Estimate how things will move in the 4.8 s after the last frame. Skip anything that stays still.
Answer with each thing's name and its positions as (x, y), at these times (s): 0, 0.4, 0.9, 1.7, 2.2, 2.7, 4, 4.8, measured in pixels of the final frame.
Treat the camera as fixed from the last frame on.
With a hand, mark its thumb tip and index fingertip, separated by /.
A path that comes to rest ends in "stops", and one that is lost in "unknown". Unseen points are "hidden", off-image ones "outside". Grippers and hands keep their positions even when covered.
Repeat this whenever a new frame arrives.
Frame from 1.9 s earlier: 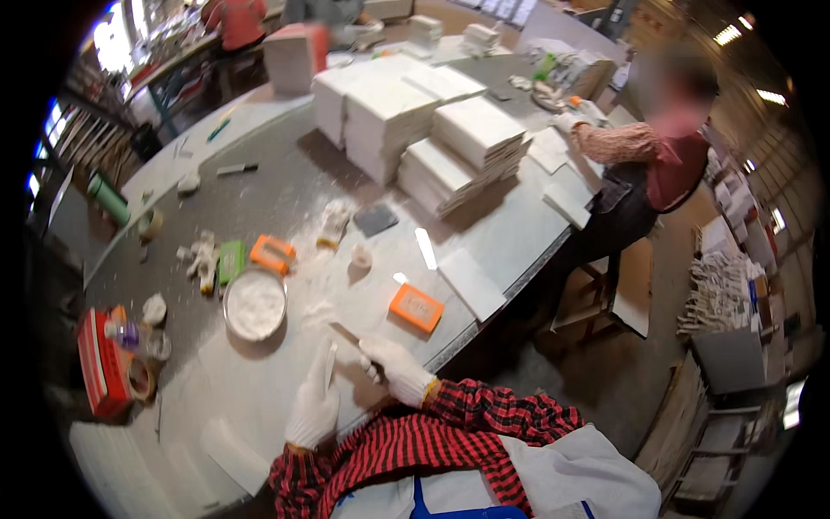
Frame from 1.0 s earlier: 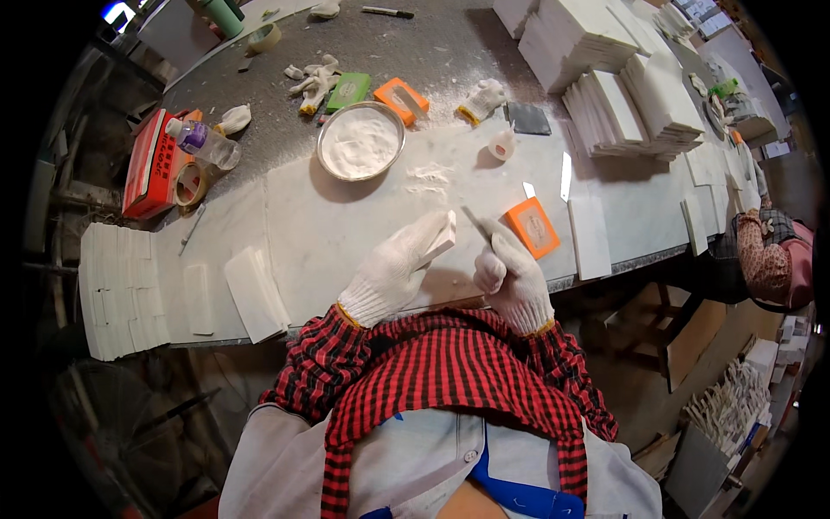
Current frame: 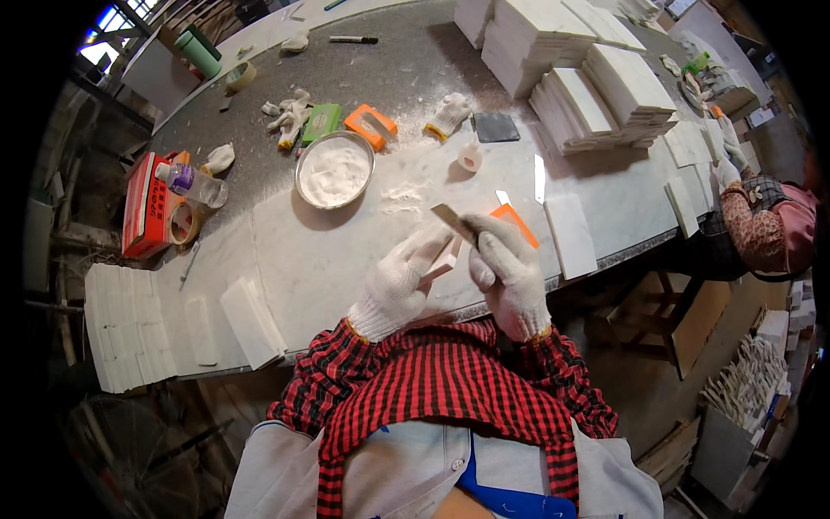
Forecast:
white rectangular stone tile: (444, 258) (449, 242) (443, 283) (403, 310) (360, 298) (472, 266) (486, 253) (466, 281)
flat metal scraper blade: (454, 222) (421, 266) (490, 212) (378, 197) (352, 187) stops
left hand: (430, 277)/(450, 230) (441, 280)/(446, 224) (449, 271)/(457, 244) (398, 299)/(385, 250) (361, 295)/(352, 234) (463, 277)/(460, 209) (458, 281)/(479, 243) (428, 291)/(457, 272)
right hand: (483, 234)/(466, 215) (454, 280)/(432, 260) (510, 231)/(491, 214) (401, 198)/(395, 185) (374, 185)/(390, 148) (487, 268)/(462, 278) (551, 236)/(542, 253) (506, 260)/(522, 243)

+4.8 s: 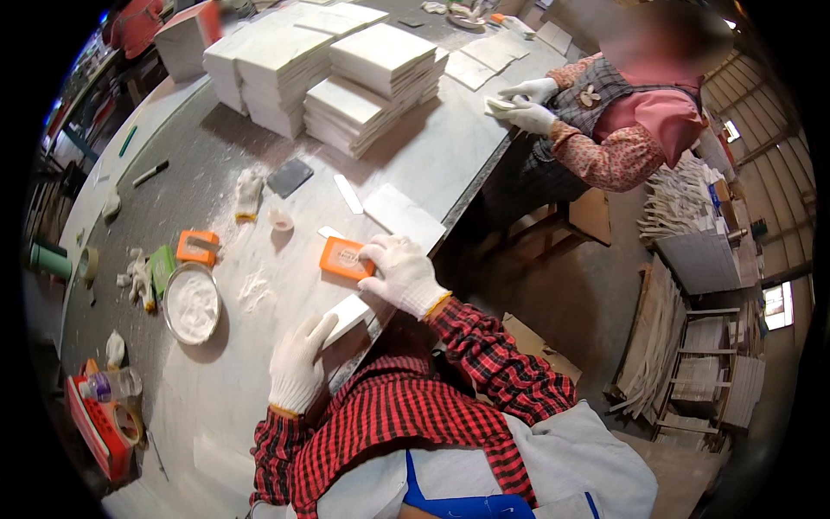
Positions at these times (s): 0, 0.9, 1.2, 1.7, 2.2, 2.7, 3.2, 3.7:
white rectangular stone tile: (344, 320) (332, 305) (330, 308) (333, 302) (339, 301) (339, 307) (329, 324) (301, 319)
orange sanding block: (346, 258) (352, 264) (352, 264) (352, 264) (352, 264) (352, 264) (352, 264) (349, 275)
left hand: (321, 350)/(331, 319) (324, 357)/(320, 312) (317, 355)/(318, 314) (323, 350)/(322, 308) (325, 348)/(326, 308) (336, 354)/(330, 310) (342, 351)/(303, 308) (326, 341)/(273, 310)
right hand: (364, 280)/(368, 257) (371, 135)/(386, 131) (407, 86)/(417, 87) (395, 82)/(403, 84) (360, 206)/(356, 206) (349, 292)/(341, 278) (343, 308)/(324, 285) (336, 295)/(332, 254)

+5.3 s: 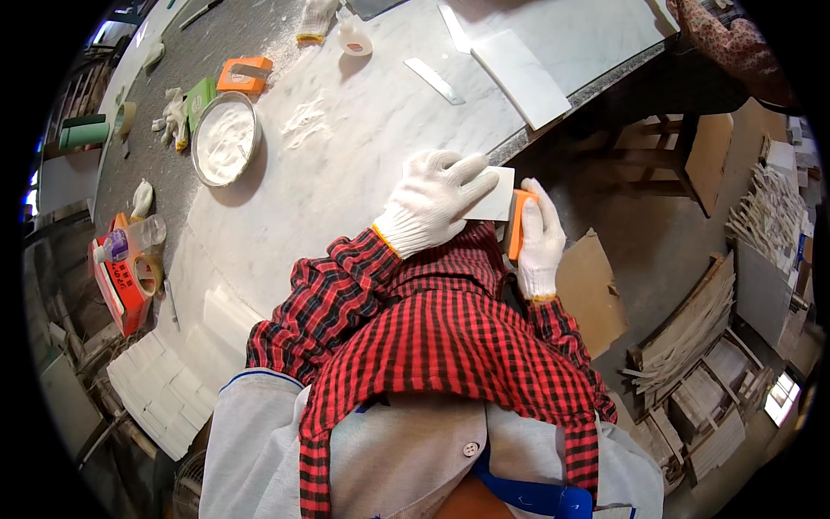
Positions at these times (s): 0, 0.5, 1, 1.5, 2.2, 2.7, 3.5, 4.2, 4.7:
white rectangular stone tile: (481, 193) (483, 196) (484, 197) (482, 202) (482, 200) (483, 199) (484, 201) (323, 176) (343, 206)
orange sanding block: (520, 224) (517, 233) (521, 214) (522, 212) (512, 239) (528, 222) (529, 214) (415, 149) (430, 126)
left hand: (466, 206)/(492, 179) (456, 208)/(493, 180) (456, 206)/(491, 183) (459, 217)/(497, 184) (457, 212)/(495, 181) (456, 214)/(494, 185) (459, 211)/(494, 182) (363, 197)/(256, 160) (330, 179)/(312, 158)
right hand: (528, 200)/(529, 184) (530, 214)/(531, 193) (528, 194)/(535, 178) (533, 190)/(538, 179) (526, 215)/(529, 198) (538, 200)/(544, 184) (540, 190)/(541, 182) (371, 126)/(357, 103) (301, 143)/(306, 116)

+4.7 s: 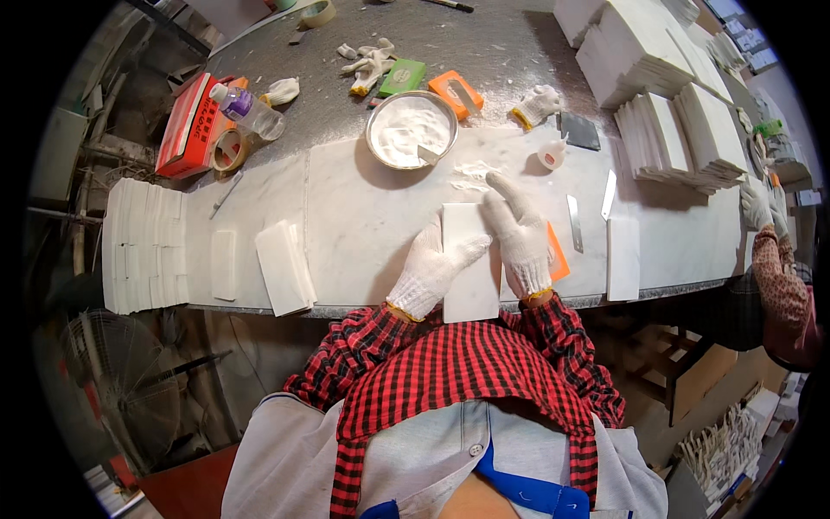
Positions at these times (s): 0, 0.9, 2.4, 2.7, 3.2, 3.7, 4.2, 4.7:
white rectangular stone tile: (471, 262) (469, 258) (458, 254) (451, 258) (451, 272) (458, 265) (460, 270) (450, 267)
orange sanding block: (555, 253) (555, 253) (555, 253) (555, 253) (555, 253) (546, 246) (536, 239) (418, 223)
left hand: (482, 239)/(474, 210) (464, 231)/(464, 215) (447, 262)/(436, 210) (441, 265)/(435, 218) (424, 232)/(420, 213) (427, 238)/(426, 218) (430, 249)/(429, 230) (426, 243)/(424, 226)
right hand: (484, 198)/(490, 177) (494, 234)/(486, 238) (484, 252)/(482, 233) (475, 254)/(477, 235) (444, 228)/(446, 230) (472, 200)/(479, 204) (529, 252)/(544, 212) (430, 241)/(416, 198)

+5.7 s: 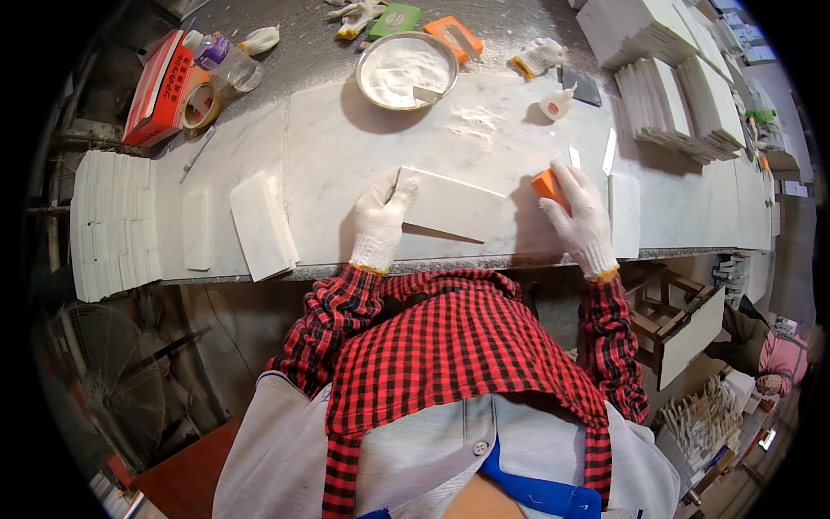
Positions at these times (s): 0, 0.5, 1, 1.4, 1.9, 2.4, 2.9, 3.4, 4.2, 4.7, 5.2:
white rectangular stone tile: (449, 205) (455, 175) (427, 193) (399, 192) (415, 179) (397, 171) (430, 182) (425, 194) (458, 186) (417, 209) (438, 209)
orange sanding block: (550, 189) (556, 202) (556, 202) (539, 200) (487, 210) (536, 189) (542, 186) stops
left hand: (413, 180)/(411, 173) (422, 208)/(419, 169) (420, 209)/(424, 177) (409, 206)/(403, 177) (429, 194)/(412, 164) (413, 187)/(393, 158) (447, 207)/(428, 171) (440, 216)/(437, 195) (440, 214)/(445, 173) (410, 212)/(364, 148) (417, 186)/(412, 160)
right hand: (547, 203)/(556, 165) (513, 172)/(490, 158) (461, 182)/(448, 168) (529, 215)/(544, 182) (495, 206)/(500, 171) (532, 201)/(549, 167) (436, 178)/(467, 109) (444, 246)/(466, 169) (433, 250)/(436, 183) (423, 207)/(418, 193) (419, 193)/(422, 178)

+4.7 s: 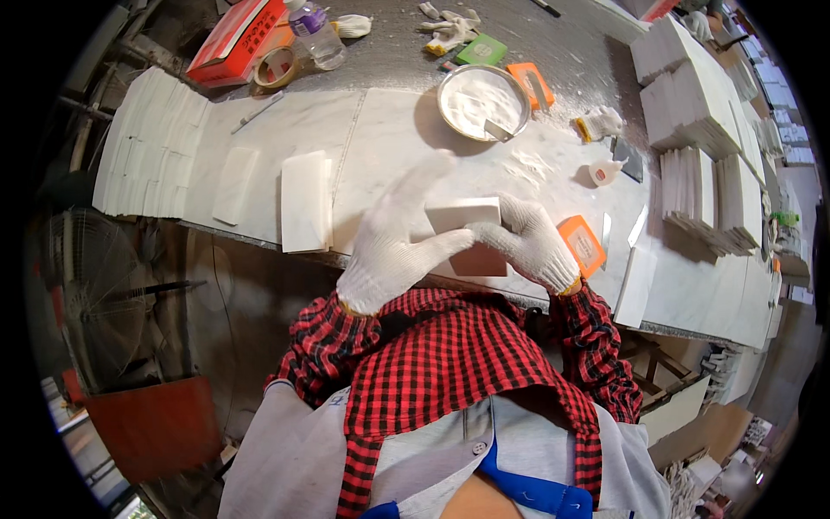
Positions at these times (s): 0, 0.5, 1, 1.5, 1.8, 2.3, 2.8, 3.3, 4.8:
white rectangular stone tile: (467, 231) (481, 236) (464, 236) (456, 231) (451, 205) (455, 176) (455, 169) (455, 172) (457, 154)
flat metal scraper blade: (498, 131) (498, 131) (498, 131) (498, 131) (498, 131) (512, 122) (512, 121) (509, 119) (518, 108)
left hand: (462, 231)/(438, 162) (470, 210)/(471, 186) (452, 190)/(462, 168) (446, 194)/(456, 171) (446, 175)/(457, 151) (451, 140)/(462, 119) (460, 133)/(465, 120) (461, 138)/(466, 124) (462, 124)/(466, 106)
right hand: (471, 230)/(468, 216) (468, 217)/(472, 204) (455, 197)/(459, 196) (471, 191)/(471, 194) (515, 141)/(534, 130) (537, 128)/(533, 120) (538, 135)/(533, 127) (545, 134)/(537, 129) (552, 132)/(546, 120)

